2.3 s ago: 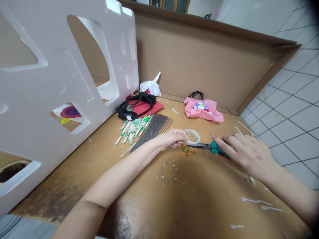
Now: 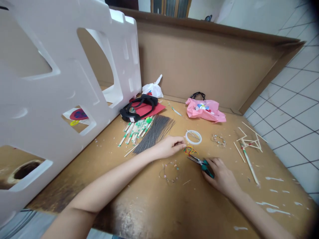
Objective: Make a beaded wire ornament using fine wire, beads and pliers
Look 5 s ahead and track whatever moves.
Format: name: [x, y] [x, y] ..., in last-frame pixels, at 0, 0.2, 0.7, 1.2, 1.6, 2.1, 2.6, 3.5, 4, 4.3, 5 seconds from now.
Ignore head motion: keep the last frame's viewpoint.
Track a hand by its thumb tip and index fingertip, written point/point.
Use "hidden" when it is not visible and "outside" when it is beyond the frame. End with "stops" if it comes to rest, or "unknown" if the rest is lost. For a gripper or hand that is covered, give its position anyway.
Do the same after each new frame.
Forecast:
fine wire loop with beads: [169, 172] [169, 172] [169, 172] [169, 172] [169, 170] [179, 158] [185, 159] [190, 162] [190, 154] [191, 152] [194, 152]
left hand: [186, 145]/[183, 149] [183, 149]/[182, 153] [181, 153]/[182, 153] [174, 153]/[169, 152] [169, 158]/[167, 160] [185, 142]/[182, 146] [191, 143]/[188, 148] [191, 145]/[187, 147] [188, 141]/[185, 143] [187, 142]/[185, 144] [189, 148]/[191, 150]
right hand: [207, 170]/[203, 161] [204, 171]/[201, 161] [185, 151]/[182, 151] [186, 151]/[187, 151] [186, 153]/[187, 153] [195, 149]/[195, 149] [194, 150]/[191, 151] [200, 143]/[198, 141] [193, 148]/[192, 150] [195, 147]/[196, 149] [197, 152]/[192, 149]

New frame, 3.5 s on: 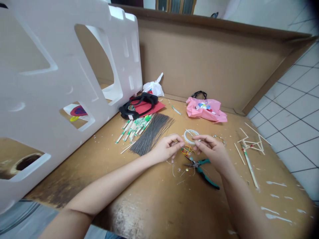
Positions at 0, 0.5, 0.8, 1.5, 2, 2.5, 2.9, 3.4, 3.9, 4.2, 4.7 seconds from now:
fine wire loop with beads: [182, 161] [182, 153] [184, 151] [188, 151] [187, 152] [187, 153] [188, 152] [183, 152] [181, 151] stops
left hand: [186, 144]/[182, 146] [183, 140]/[179, 143] [181, 141]/[180, 144] [184, 148]/[186, 150] [182, 149]/[182, 153] [181, 151]/[181, 154] [182, 151]/[182, 155] [181, 146]/[182, 149] [182, 140]/[181, 145] stops
right hand: [195, 142]/[194, 141] [187, 147]/[187, 149] [190, 147]/[191, 149] [193, 152]/[187, 149] [192, 152]/[187, 140] [189, 153]/[184, 143] [191, 152]/[187, 143] [190, 149]/[187, 147] [187, 151]/[185, 150] [187, 152]/[184, 152] [188, 149]/[184, 153]

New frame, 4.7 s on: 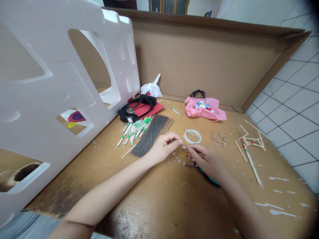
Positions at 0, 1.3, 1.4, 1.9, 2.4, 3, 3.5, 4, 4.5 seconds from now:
fine wire loop with beads: [182, 154] [180, 159] [182, 158] [197, 139] [194, 138] [188, 146] [190, 141] [193, 139] [186, 141]
left hand: [183, 141]/[182, 146] [183, 140]/[182, 144] [182, 139]/[183, 142] [182, 136]/[184, 143] [182, 140]/[179, 135] [178, 138]/[178, 133] [177, 134]/[176, 131] [182, 139]/[181, 141] [179, 136]/[177, 137]
right hand: [190, 150]/[186, 154] [188, 151]/[185, 154] [189, 150]/[186, 153] [209, 135]/[204, 135] [205, 137]/[202, 137] [195, 142]/[192, 144] [202, 138]/[199, 140] [203, 138]/[200, 139] [197, 145]/[193, 147]

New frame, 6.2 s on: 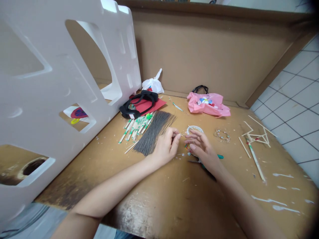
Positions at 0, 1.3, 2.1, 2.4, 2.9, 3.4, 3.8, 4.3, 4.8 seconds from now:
fine wire loop with beads: [184, 145] [190, 144] [190, 145] [191, 146] [188, 145] [188, 147] [187, 151] [186, 155] [185, 156]
left hand: [179, 137]/[178, 136] [184, 147]/[187, 146] [185, 147]/[186, 146] [186, 147]/[186, 147] [184, 143]/[183, 146] [184, 144]/[183, 145] [182, 147]/[183, 148] [182, 150]/[184, 148] [182, 147]/[182, 148]
right hand: [190, 145]/[188, 137] [192, 142]/[189, 144] [191, 143]/[188, 142] [191, 143]/[190, 143] [189, 143]/[186, 141] [193, 143]/[187, 142] [192, 145]/[188, 145] [192, 146]/[188, 147] [191, 147]/[188, 148]

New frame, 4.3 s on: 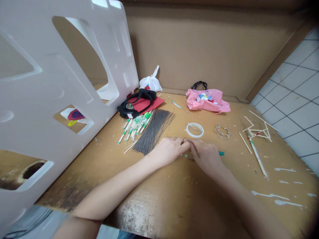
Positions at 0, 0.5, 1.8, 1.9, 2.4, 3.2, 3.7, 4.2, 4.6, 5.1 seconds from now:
fine wire loop with beads: [186, 152] [184, 153] [184, 152] [184, 153] [183, 157] [182, 158] [181, 155] [181, 152] stops
left hand: [181, 147]/[184, 146] [181, 144]/[181, 145] [182, 146]/[183, 145] [182, 146]/[183, 145] [183, 145]/[184, 144] [187, 141]/[184, 142] [185, 138]/[183, 139] [185, 135]/[185, 142] [186, 136]/[182, 142] [187, 139]/[186, 141]

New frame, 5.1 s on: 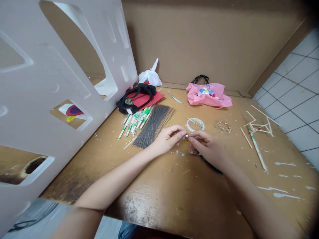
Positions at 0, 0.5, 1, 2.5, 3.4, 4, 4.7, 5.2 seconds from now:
green-handled needle-nose pliers: [204, 157] [204, 157] [204, 157] [208, 151] [210, 160] [208, 159] [207, 161] [207, 162]
fine wire loop with beads: [183, 147] [182, 143] [182, 144] [178, 158] stops
left hand: [187, 134]/[187, 136] [186, 139]/[185, 136] [186, 132]/[183, 133] [187, 144]/[183, 142] [187, 144]/[185, 143] [186, 142]/[184, 142] stops
right hand: [190, 138]/[188, 140] [190, 139]/[188, 140] [189, 139]/[187, 138] [218, 162]/[212, 153] [220, 172]/[208, 163] [215, 172]/[207, 165] [213, 172]/[206, 166] [213, 173]/[208, 171]

